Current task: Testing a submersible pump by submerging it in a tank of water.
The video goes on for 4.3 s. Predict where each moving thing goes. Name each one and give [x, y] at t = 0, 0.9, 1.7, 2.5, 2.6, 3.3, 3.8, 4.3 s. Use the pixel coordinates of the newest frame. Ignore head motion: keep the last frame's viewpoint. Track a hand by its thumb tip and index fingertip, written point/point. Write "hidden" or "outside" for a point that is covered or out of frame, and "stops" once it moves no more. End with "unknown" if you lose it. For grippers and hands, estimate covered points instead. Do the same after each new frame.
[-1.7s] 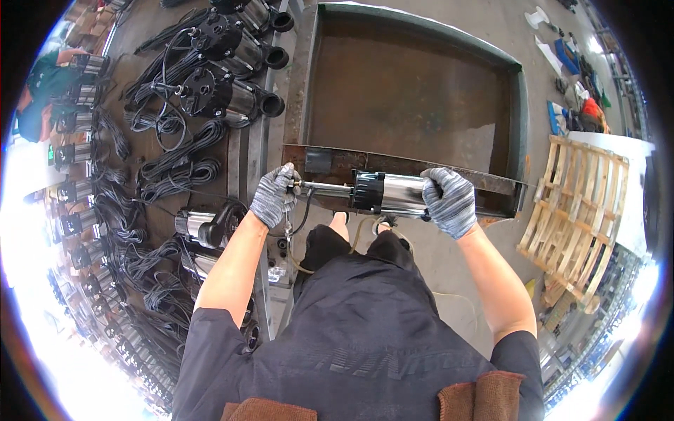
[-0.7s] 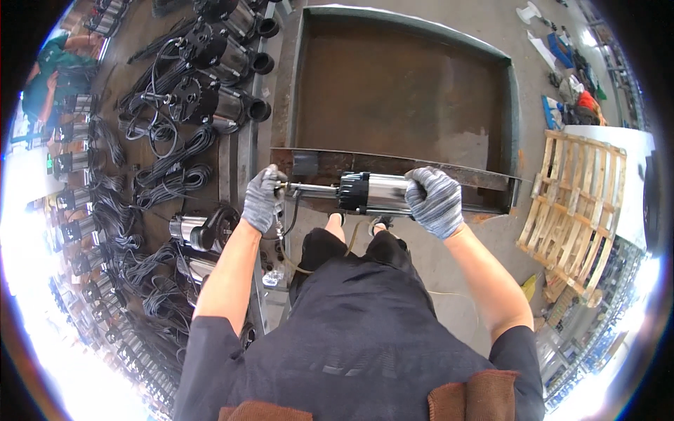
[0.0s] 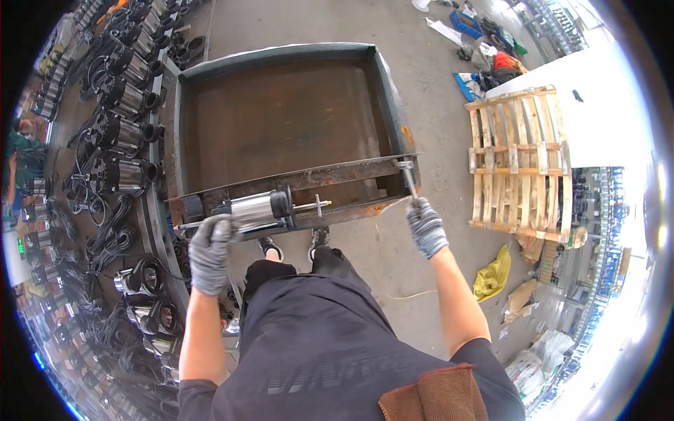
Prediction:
steel and black submersible pump: [251, 212] [259, 213] [299, 133] [275, 137] [277, 135] [272, 139] stops
metal test rod with valve: [190, 225] [190, 225] [227, 142] stops
left hand: [227, 222]/[231, 219] [180, 251]/[172, 249] [206, 168]/[202, 175] [206, 171]/[204, 181] [206, 171]/[204, 180] [197, 171]/[192, 180] stops
right hand: [406, 207]/[409, 206] [282, 201]/[285, 195] [329, 119]/[334, 116] [301, 124]/[303, 115] [303, 125]/[305, 116] [376, 136]/[379, 138] stops

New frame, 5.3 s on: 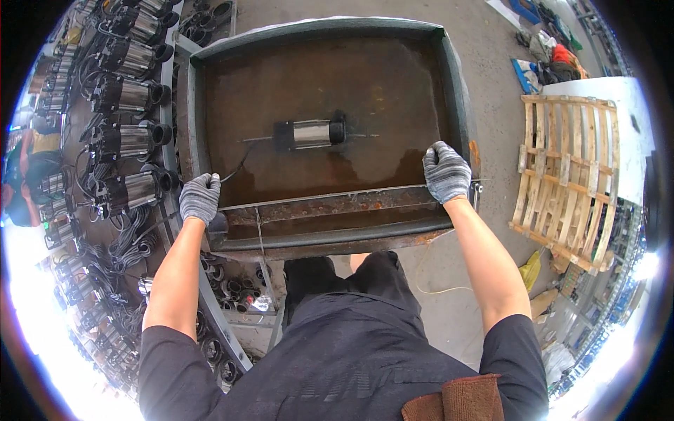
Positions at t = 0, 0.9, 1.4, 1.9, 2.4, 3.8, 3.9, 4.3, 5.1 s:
steel and black submersible pump: [311, 134] [321, 132] [329, 134] [321, 138] [323, 142] [279, 231] [282, 229] [301, 230] [310, 225]
T-handle metal rod with brass valve: [361, 135] [362, 133] [364, 140] [356, 147] [355, 150] [351, 223] [354, 223] [367, 219] [386, 216]
metal test rod with valve: [256, 139] hidden hidden hidden hidden [209, 245] [213, 244] [221, 242] [244, 233]
left hand: [216, 173]/[211, 180] [327, 128]/[319, 129] [322, 130]/[313, 125] [306, 136]/[299, 132] [305, 137]/[298, 134] [334, 241]/[317, 246] [336, 240]/[323, 241] [289, 249]/[275, 234] [228, 227]/[231, 224]
right hand: [432, 149]/[436, 151] [426, 150]/[429, 151] [425, 152]/[427, 153] [424, 152]/[427, 154] [426, 152]/[428, 153] [356, 220]/[355, 217] [358, 222]/[356, 220] [370, 219]/[369, 217] [381, 223]/[390, 220]

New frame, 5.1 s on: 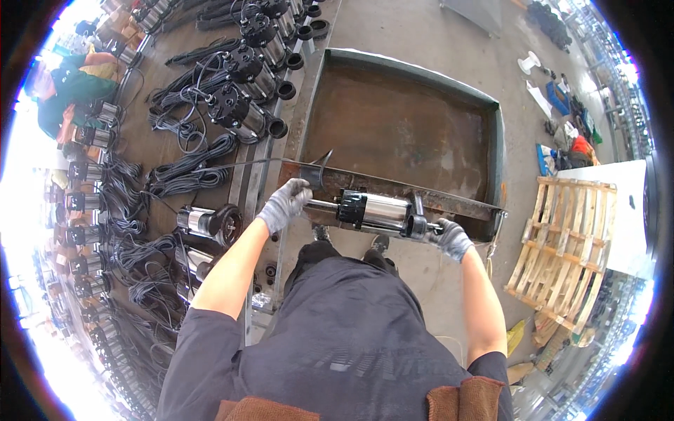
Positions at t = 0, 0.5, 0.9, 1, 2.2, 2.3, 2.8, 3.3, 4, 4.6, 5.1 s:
steel and black submersible pump: [382, 213] [383, 213] [382, 214] [384, 215] [384, 214] [384, 214] [383, 213] [375, 210] [445, 221] [443, 220] [433, 216]
T-handle metal rod with brass valve: [435, 226] [435, 226] [435, 228] [437, 231] [436, 231] [435, 232] [437, 229] [426, 230] [477, 243] hidden hidden
metal test rod with valve: [319, 203] [321, 203] [318, 202] [321, 202] [317, 203] [318, 202] [299, 177] [298, 167] [299, 171] stops
left hand: [313, 190]/[313, 190] [312, 190]/[311, 200] [310, 186]/[313, 196] [312, 190]/[313, 197] [301, 192]/[305, 197] [303, 192]/[305, 199] [282, 165]/[286, 178] [311, 170]/[307, 171] [370, 177]/[388, 193] [391, 185]/[410, 191] [397, 187]/[412, 194]
right hand: [432, 228]/[438, 230] [439, 225]/[438, 214] [437, 221]/[433, 211] [435, 226]/[432, 207] [438, 221]/[436, 223] [438, 224]/[437, 221] [434, 235]/[427, 217] [426, 228]/[425, 220] [488, 238]/[491, 235] [460, 235]/[462, 232] [449, 223]/[450, 221]

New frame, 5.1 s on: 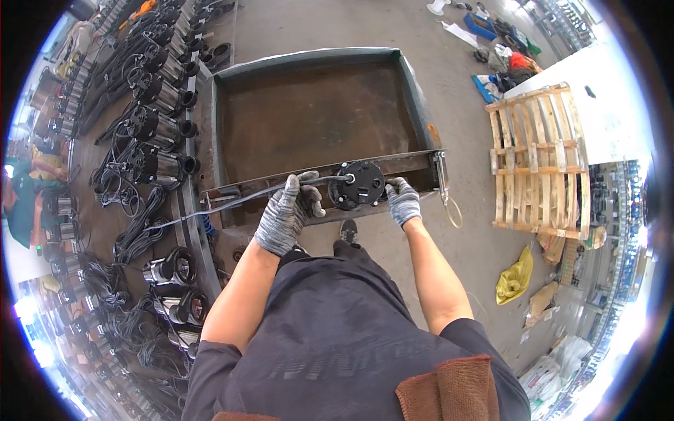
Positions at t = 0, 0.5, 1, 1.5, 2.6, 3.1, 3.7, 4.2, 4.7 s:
steel and black submersible pump: [358, 186] [311, 199] [343, 191] [363, 184] [355, 182] [287, 183] [184, 210] [172, 224] [158, 227]
coiled black power cable: [138, 240] [138, 240] [138, 240] [138, 240] [132, 237] [120, 246] stops
left hand: [291, 177]/[315, 176] [209, 199]/[226, 201] [255, 187]/[276, 184] [286, 180]/[302, 178] [165, 231]/[168, 213] [165, 232]/[158, 210] [107, 251]/[105, 250] [127, 245]/[123, 244] [126, 149]/[141, 150]
right hand: [388, 185]/[389, 182] [347, 188]/[355, 180] [375, 182]/[375, 178] [379, 182]/[375, 172] [388, 178]/[377, 167] [321, 187]/[314, 167] [176, 204]/[185, 203] [157, 217]/[171, 218] [302, 199]/[304, 203]

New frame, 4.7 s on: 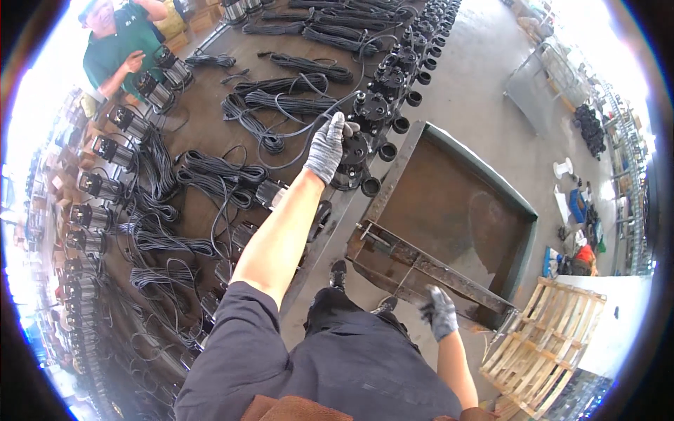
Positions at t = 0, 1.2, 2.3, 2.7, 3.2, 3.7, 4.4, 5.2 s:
steel and black submersible pump: [351, 160] [423, 286] [409, 274] stops
T-handle metal rod with brass valve: hidden hidden [491, 334] [498, 318] [463, 308] [457, 306] [470, 312] [461, 305]
left hand: [341, 116]/[352, 132] [387, 253]/[384, 260] [399, 280]/[384, 258] [398, 278]/[382, 256] [400, 278]/[385, 257] [400, 278]/[384, 257] [397, 276]/[381, 254] [400, 277]/[387, 257]
right hand: [434, 287]/[426, 287] [457, 300]/[459, 291] [487, 327]/[489, 329] [485, 319]/[484, 315] [452, 301]/[451, 297] [452, 296]/[448, 294] [463, 298]/[451, 305] [453, 295]/[449, 290]

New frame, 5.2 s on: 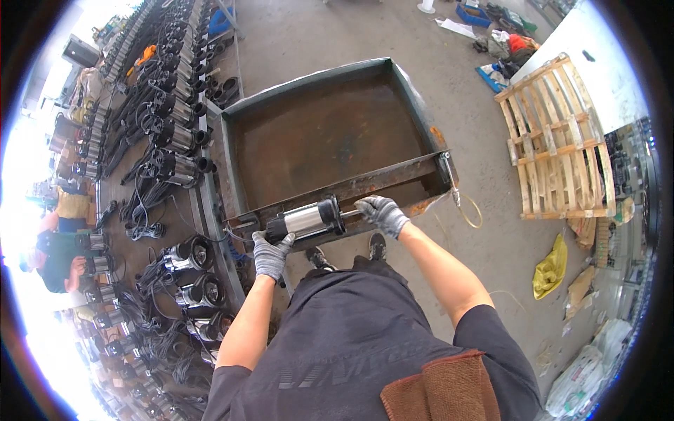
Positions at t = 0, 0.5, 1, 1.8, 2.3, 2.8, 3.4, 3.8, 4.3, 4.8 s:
metal air chuck with hose: [451, 177] [451, 177] [451, 177] [451, 177] [451, 177] [451, 177] [441, 167] [415, 215] [390, 236] [390, 237]
right hand: [358, 205]/[358, 202] [361, 212]/[361, 211] [367, 211]/[361, 201] [366, 218]/[358, 205] [369, 215]/[359, 194] [363, 216]/[355, 205] [444, 173]/[457, 172] [396, 181]/[396, 183] [378, 195]/[375, 202] [378, 194]/[375, 201]

